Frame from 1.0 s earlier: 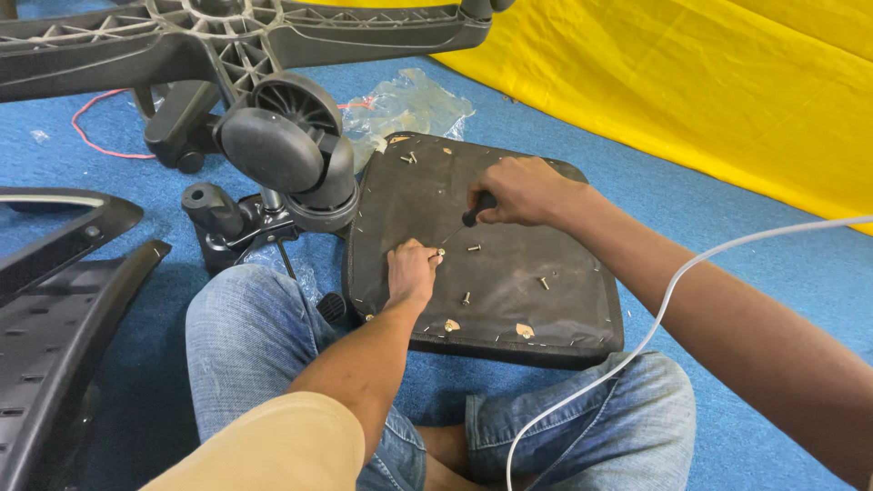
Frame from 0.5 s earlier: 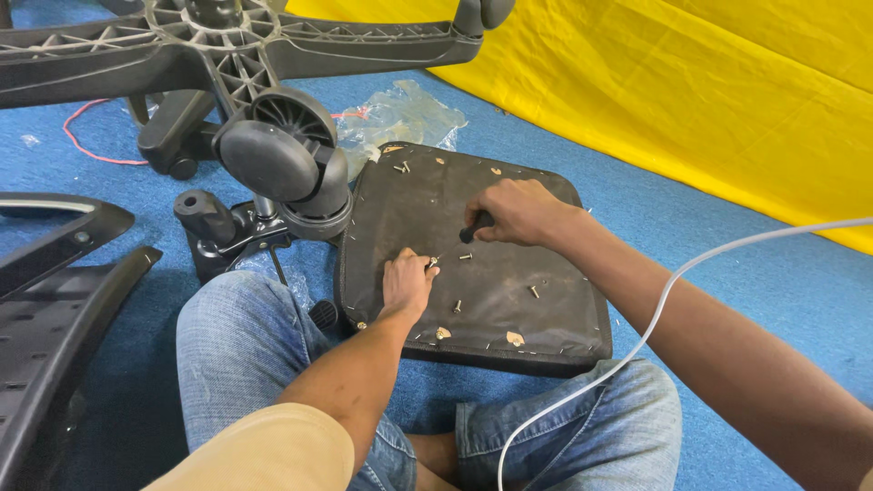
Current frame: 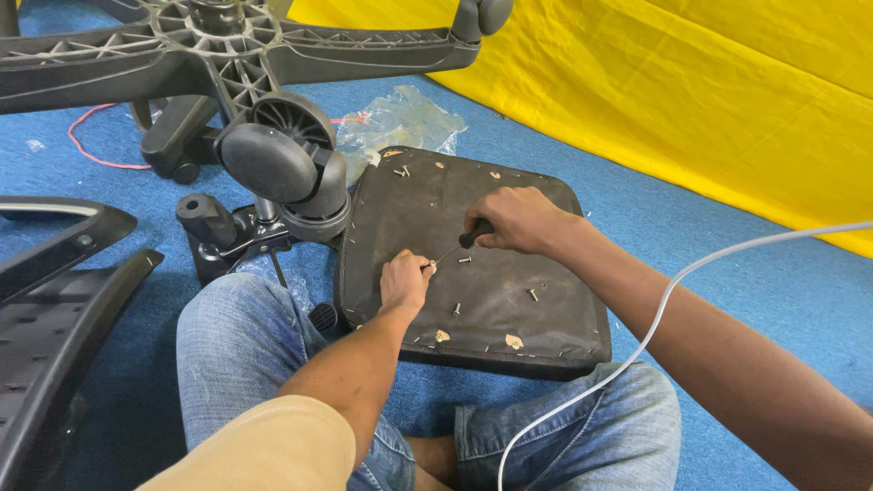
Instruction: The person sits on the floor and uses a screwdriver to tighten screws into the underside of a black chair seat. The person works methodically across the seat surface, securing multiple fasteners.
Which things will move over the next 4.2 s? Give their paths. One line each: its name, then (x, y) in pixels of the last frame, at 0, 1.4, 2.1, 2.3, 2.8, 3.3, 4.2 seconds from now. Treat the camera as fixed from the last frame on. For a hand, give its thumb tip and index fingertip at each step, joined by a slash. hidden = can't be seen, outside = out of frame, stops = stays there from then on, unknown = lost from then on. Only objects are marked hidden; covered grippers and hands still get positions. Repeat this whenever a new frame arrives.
black-handled screwdriver: (468, 239) (463, 239) (464, 235) (466, 235) (464, 237) (464, 237) (447, 227)
right hand: (483, 244)/(474, 230) (487, 246)/(467, 237) (489, 244)/(468, 236) (490, 244)/(469, 235) (487, 247)/(470, 238) (486, 247)/(469, 235) (459, 232)/(452, 221)

